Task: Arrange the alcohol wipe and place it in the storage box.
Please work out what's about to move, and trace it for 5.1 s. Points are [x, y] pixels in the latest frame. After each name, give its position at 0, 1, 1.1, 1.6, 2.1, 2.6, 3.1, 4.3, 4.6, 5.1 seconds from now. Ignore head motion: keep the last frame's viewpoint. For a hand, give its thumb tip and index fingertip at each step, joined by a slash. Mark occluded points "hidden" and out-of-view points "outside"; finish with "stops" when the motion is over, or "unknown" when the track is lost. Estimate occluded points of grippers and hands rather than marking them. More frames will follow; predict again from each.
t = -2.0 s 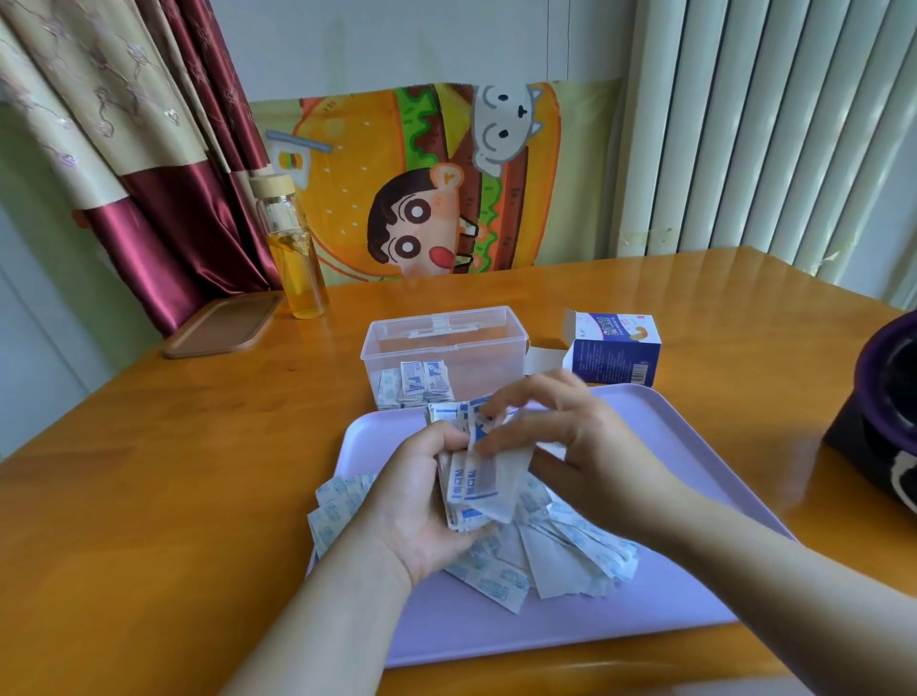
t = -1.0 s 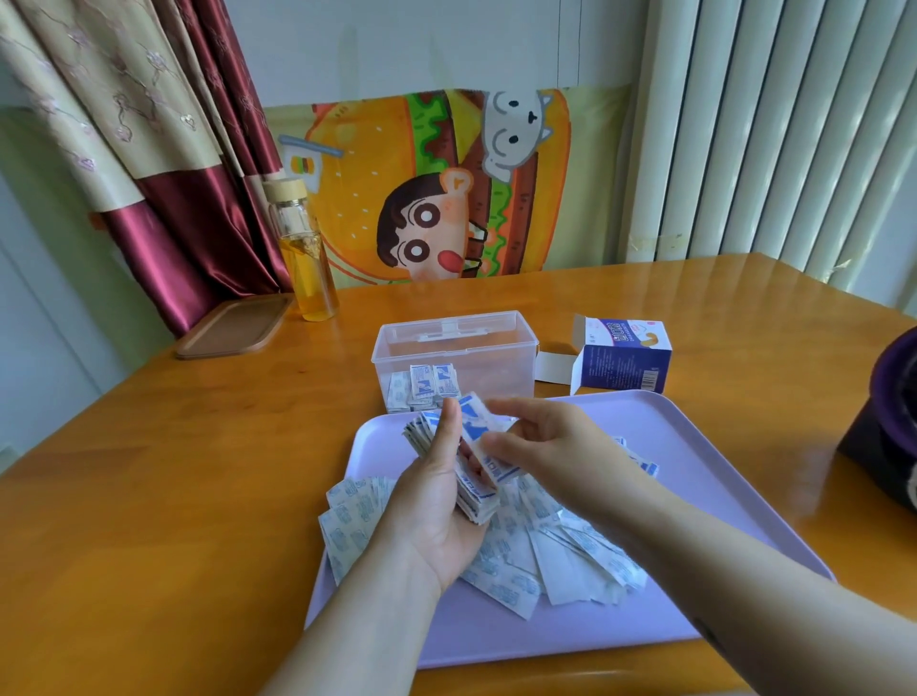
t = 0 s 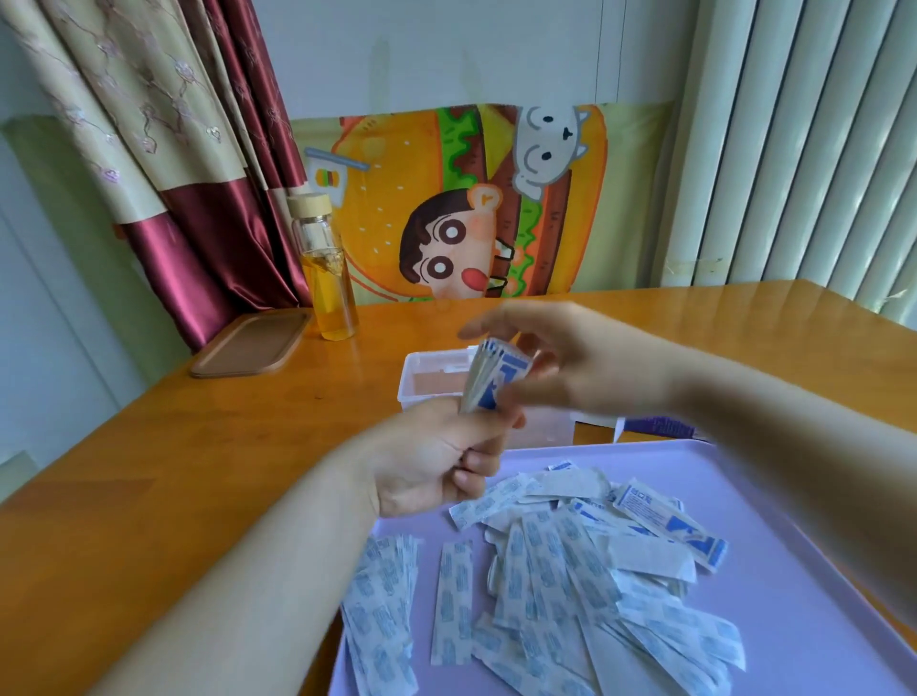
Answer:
stack of blue-and-white wipe packets: [487, 390] [492, 294] [495, 314] [511, 415] [511, 421] [501, 423] stops
bunch of pale patterned packets: [380, 610] [380, 610] [380, 610] [380, 610] [380, 610] [380, 610] [380, 610] [381, 626] [381, 623] [402, 662]
single pale patterned packet: [454, 603] [454, 603] [454, 603] [454, 603] [454, 603] [454, 603] [454, 603] [454, 603] [459, 579] [434, 539]
left hand: [527, 411]/[516, 424] [497, 304]/[487, 330] [497, 322]/[481, 350] [450, 399]/[449, 399] [447, 399]/[452, 400] [450, 398]/[453, 397] [464, 365]/[473, 370] [389, 602]/[351, 602] [401, 578]/[378, 526] [373, 520]/[385, 486]
right hand: [484, 391]/[452, 331] [484, 303]/[483, 306] [488, 315]/[491, 319] [502, 395]/[510, 385] [499, 399]/[506, 394] [492, 398]/[499, 396] [514, 356]/[509, 351] [444, 576]/[451, 537] [440, 602]/[454, 547] [421, 521]/[418, 501]

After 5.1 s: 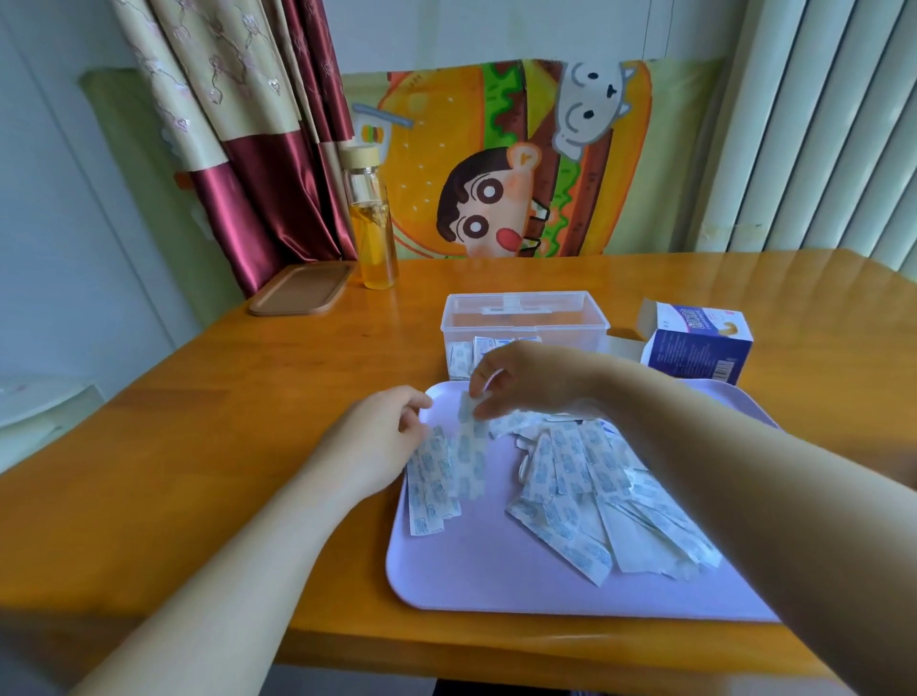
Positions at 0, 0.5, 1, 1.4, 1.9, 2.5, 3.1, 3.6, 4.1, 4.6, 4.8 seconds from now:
stack of pale patterned packets: hidden hidden [561, 460] [528, 420] [531, 391] [444, 385] [506, 405] [514, 407] [521, 410] [491, 407] [491, 410]
left hand: [424, 416]/[433, 393] [523, 425]/[525, 405] [584, 468]/[565, 403] [543, 420]/[528, 388] [543, 360]/[569, 369] [451, 366]/[465, 356] [521, 371]/[545, 371] [581, 485]/[558, 464] [535, 407]/[551, 404] [516, 381]/[534, 379] [516, 384]/[529, 379]
right hand: [468, 414]/[465, 398] [559, 465]/[583, 421] [619, 402]/[631, 394] [596, 400]/[607, 403] [510, 359]/[537, 376] [555, 400]/[560, 411] [526, 364]/[543, 350] [588, 450]/[590, 415] [591, 365]/[591, 355] [550, 445]/[566, 426] [586, 479]/[614, 460]

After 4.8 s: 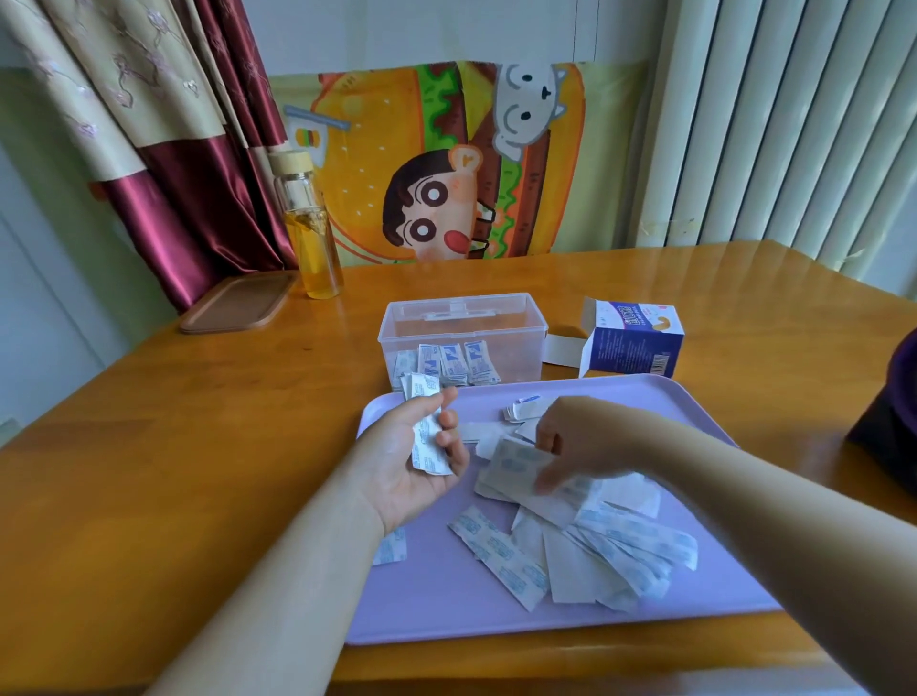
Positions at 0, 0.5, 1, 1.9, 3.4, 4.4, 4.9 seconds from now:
stack of pale patterned packets: [427, 423] [437, 430] [468, 422] [433, 444] [451, 463] [466, 468] [455, 510]
left hand: [451, 395]/[465, 389] [459, 404]/[474, 397] [485, 378]/[515, 384] [453, 392]/[477, 402] [478, 414]/[498, 417] [506, 469]/[518, 469] [423, 453]/[436, 446]
right hand: [526, 487]/[555, 463] [554, 432]/[562, 426] [482, 398]/[487, 410] [499, 432]/[509, 437] [490, 453]/[457, 449] [467, 438]/[444, 416] [441, 483]/[422, 448]

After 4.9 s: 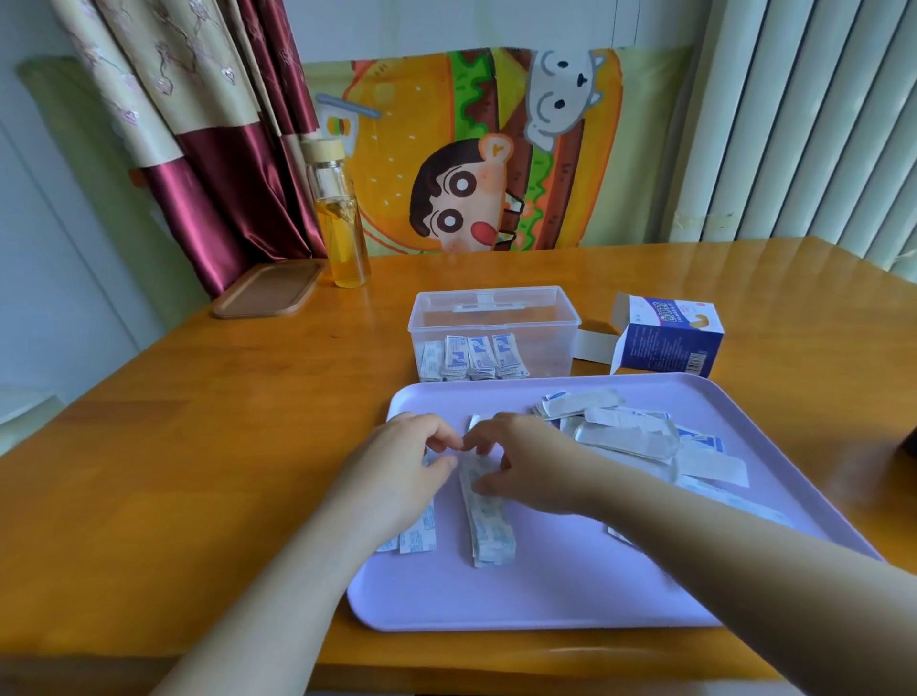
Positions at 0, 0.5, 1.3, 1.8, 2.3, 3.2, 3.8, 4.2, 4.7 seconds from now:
stack of pale patterned packets: [486, 502] [492, 520] stops
small stack of blue-and-white wipe packets: hidden [493, 429] [481, 417] [426, 420] [406, 420] [492, 400] [544, 415] [503, 421] [490, 424]
left hand: [453, 444]/[467, 437] [451, 430]/[464, 420] [473, 383]/[498, 389] [439, 382]/[465, 366] [434, 383]/[451, 371] [509, 396]/[496, 387] [508, 475]/[473, 403] [511, 391]/[513, 390] [478, 404]/[474, 416]
right hand: [470, 475]/[452, 439] [504, 442]/[511, 416] [521, 418]/[468, 394] [551, 426]/[543, 386] [542, 353]/[575, 371] [509, 389]/[490, 387] [531, 401]/[519, 401] [505, 409]/[488, 404] [515, 416]/[502, 408]

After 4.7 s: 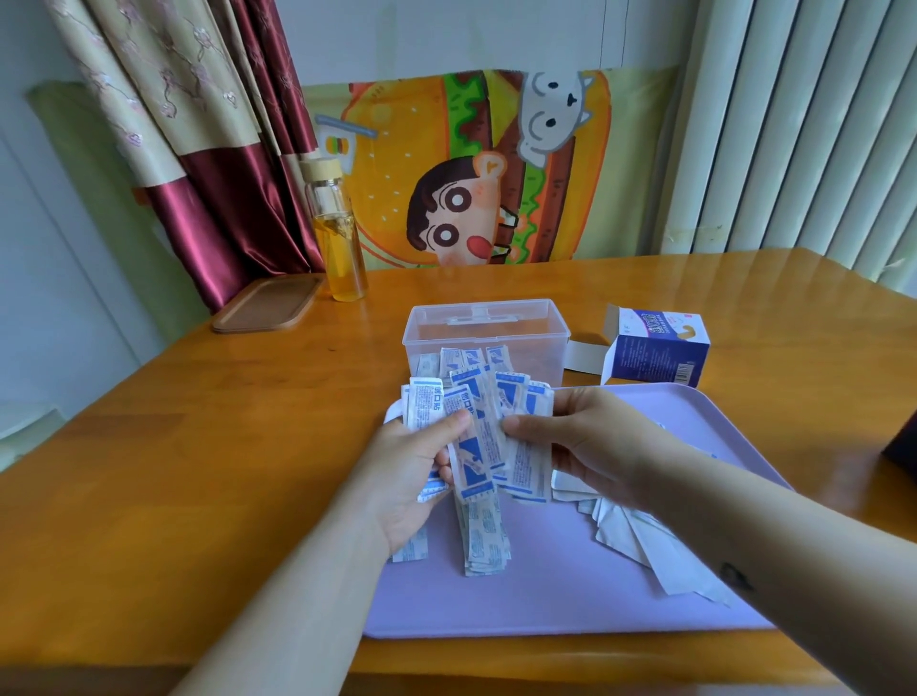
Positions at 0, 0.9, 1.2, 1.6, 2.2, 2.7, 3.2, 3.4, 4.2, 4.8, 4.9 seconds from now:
small stack of blue-and-white wipe packets: [480, 435] [480, 433] [494, 447] [498, 452] [491, 291] [518, 319] [531, 369] [530, 371] [524, 363] stops
left hand: [468, 415]/[464, 427] [502, 410]/[506, 389] [514, 405]/[537, 408] [524, 410]/[551, 419] [518, 309]/[530, 319] [513, 321]/[504, 344] [506, 348]/[511, 358] [501, 352]/[500, 359] [511, 355]/[503, 360] [434, 365]/[450, 361] [421, 409]/[432, 395]
right hand: [504, 427]/[491, 419] [495, 412]/[488, 422] [492, 434]/[480, 411] [469, 525]/[440, 364] [501, 288]/[497, 285] [518, 305]/[513, 304] [519, 343]/[515, 343] [512, 343]/[513, 342] [501, 334]/[505, 348] [481, 367]/[483, 373] [462, 440]/[457, 422]

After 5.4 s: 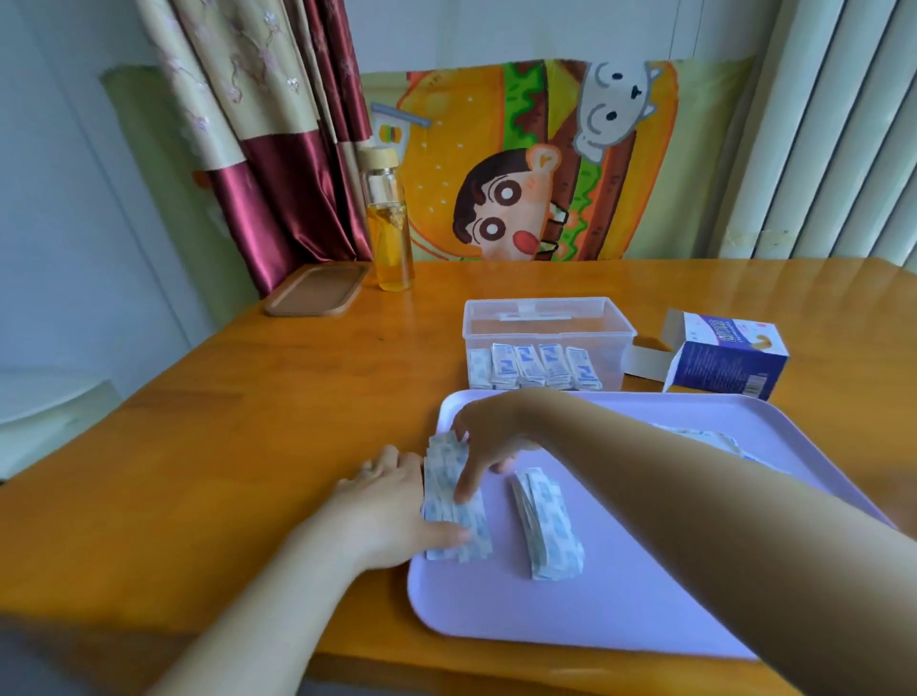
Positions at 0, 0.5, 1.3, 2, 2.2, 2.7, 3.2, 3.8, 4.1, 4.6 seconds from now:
bunch of pale patterned packets: [453, 497] [459, 412] [527, 420] [533, 418] [546, 349] [600, 283] [610, 357] [612, 368] stops
left hand: [471, 527]/[430, 464] [466, 430]/[452, 428] [506, 419]/[514, 388] [518, 422]/[519, 399] [536, 359]/[531, 358] [588, 292]/[605, 297] [584, 350]/[582, 354] [590, 368]/[590, 364] [589, 361]/[589, 365] [590, 361]/[599, 349]
right hand: [449, 496]/[471, 458] [449, 429]/[470, 406] [534, 426]/[529, 403] [542, 415]/[529, 415] [547, 352]/[544, 347] [602, 266]/[599, 245] [593, 333]/[584, 315] [584, 325]/[581, 327] [575, 324]/[573, 325] [596, 333]/[582, 327]

